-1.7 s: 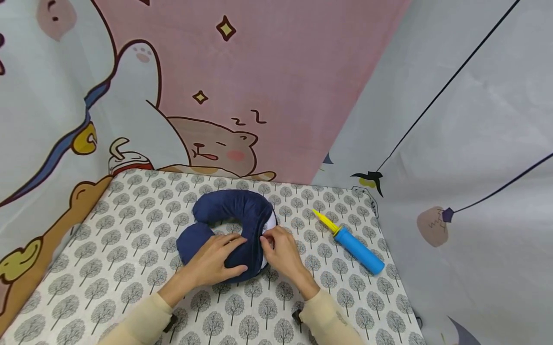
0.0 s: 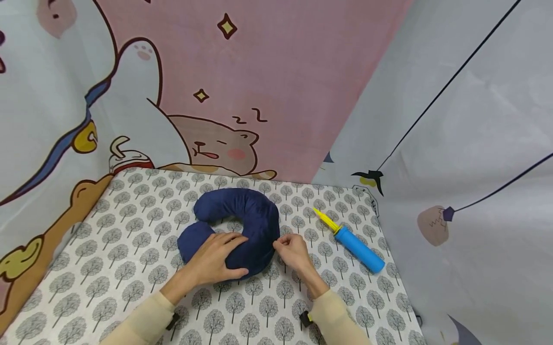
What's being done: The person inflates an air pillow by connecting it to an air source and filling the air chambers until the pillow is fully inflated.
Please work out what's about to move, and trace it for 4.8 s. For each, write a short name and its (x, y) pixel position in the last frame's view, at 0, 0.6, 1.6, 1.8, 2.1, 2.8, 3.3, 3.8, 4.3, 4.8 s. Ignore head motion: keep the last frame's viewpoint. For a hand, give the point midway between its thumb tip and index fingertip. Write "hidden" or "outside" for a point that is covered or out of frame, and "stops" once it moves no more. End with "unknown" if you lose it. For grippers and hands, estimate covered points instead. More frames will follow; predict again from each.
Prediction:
navy blue U-shaped neck pillow: (232, 233) (230, 228) (223, 218) (223, 217) (223, 218) (222, 217) (222, 215) stops
left hand: (253, 255) (241, 249) (211, 235) (210, 236) (210, 236) (248, 208) (276, 202) (272, 208) (271, 200) (271, 194)
right hand: (281, 245) (291, 235) (276, 217) (273, 213) (273, 213) (273, 213) (274, 211) (275, 211) (271, 218) (267, 219)

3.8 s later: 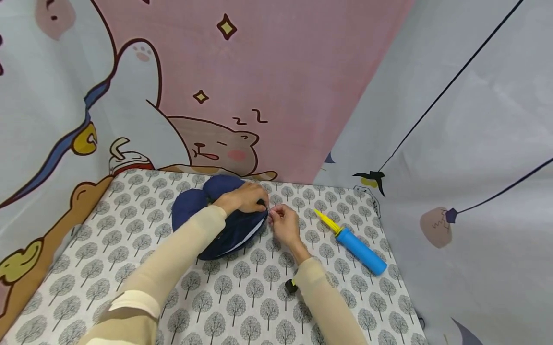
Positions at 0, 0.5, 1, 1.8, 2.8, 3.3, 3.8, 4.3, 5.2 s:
navy blue U-shaped neck pillow: (221, 218) (219, 215) (219, 215) (223, 215) (222, 210) (227, 208) (228, 206) (231, 203) (237, 205)
left hand: (272, 209) (272, 201) (272, 195) (274, 212) (271, 192) (275, 210) (274, 207) (277, 194) (265, 186)
right hand: (276, 212) (271, 220) (268, 221) (278, 215) (269, 217) (278, 211) (278, 212) (276, 220) (284, 224)

